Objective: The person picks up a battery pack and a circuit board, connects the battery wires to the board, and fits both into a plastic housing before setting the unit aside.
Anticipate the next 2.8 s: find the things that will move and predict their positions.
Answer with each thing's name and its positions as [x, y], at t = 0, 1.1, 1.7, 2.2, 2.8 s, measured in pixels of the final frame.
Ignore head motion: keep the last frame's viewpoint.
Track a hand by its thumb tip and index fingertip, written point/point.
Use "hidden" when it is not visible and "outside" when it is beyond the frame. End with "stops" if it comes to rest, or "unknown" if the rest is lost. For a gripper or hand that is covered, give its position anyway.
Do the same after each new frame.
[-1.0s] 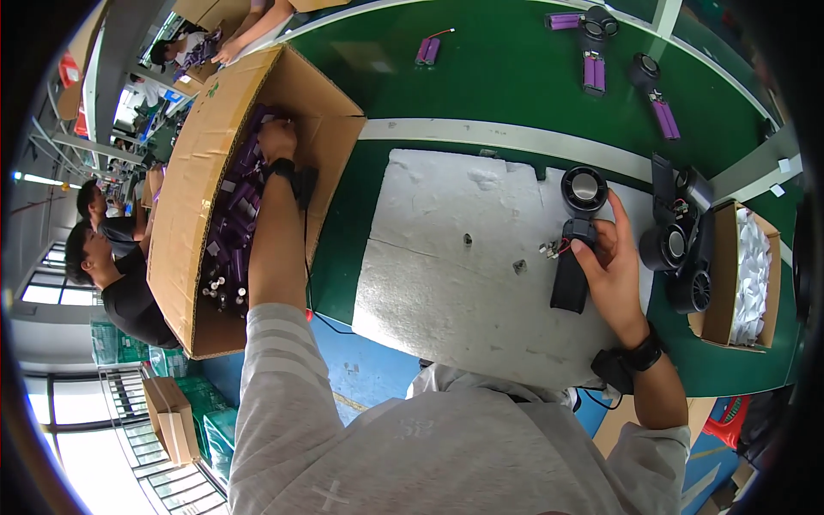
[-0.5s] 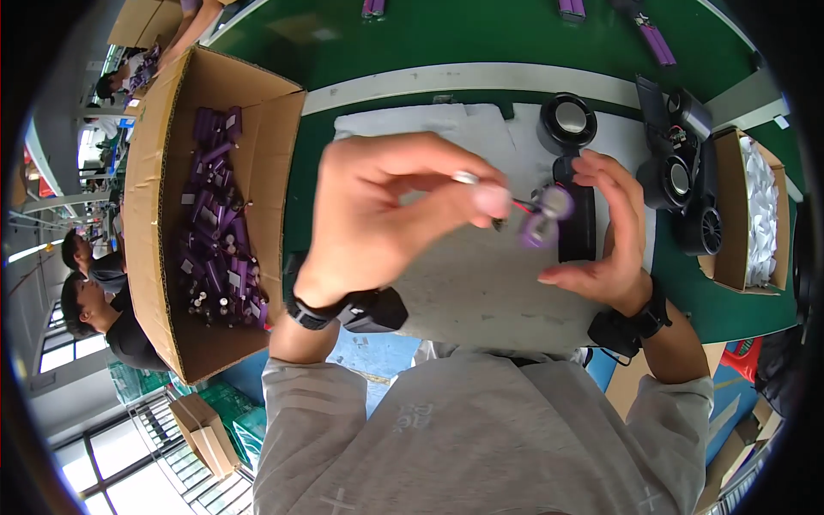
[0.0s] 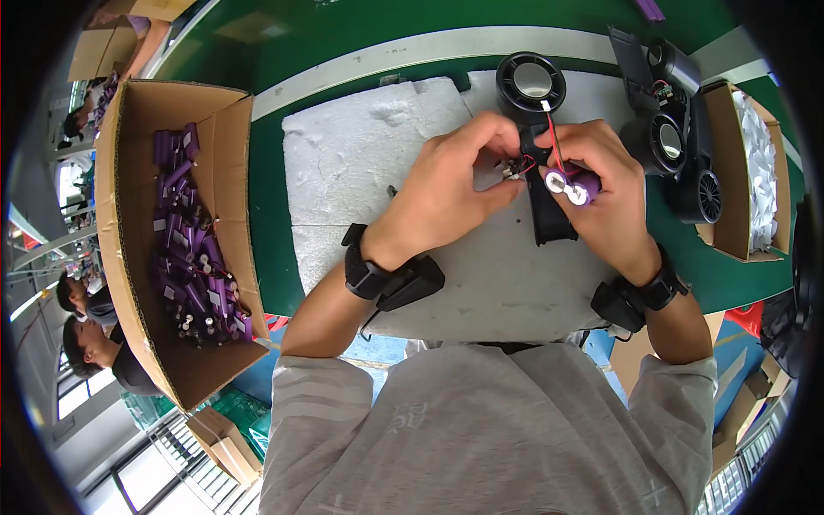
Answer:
purple battery pack with wires: [573, 185] [541, 198] [548, 196] [562, 187] [553, 204]
small green circuit board: [510, 169] [488, 165] [478, 176] [468, 167] [454, 166]
black plastic fan housing: [539, 142] [539, 142] [539, 142] [519, 163] [495, 164]
left hand: [519, 188]/[518, 148] [466, 182]/[494, 168] [479, 195]/[490, 181] [490, 194]/[490, 177] [483, 173]/[488, 168]
right hand: [552, 164]/[558, 145] [526, 185]/[516, 171] [511, 192]/[516, 177] [540, 178]/[549, 166] [511, 188]/[514, 174]

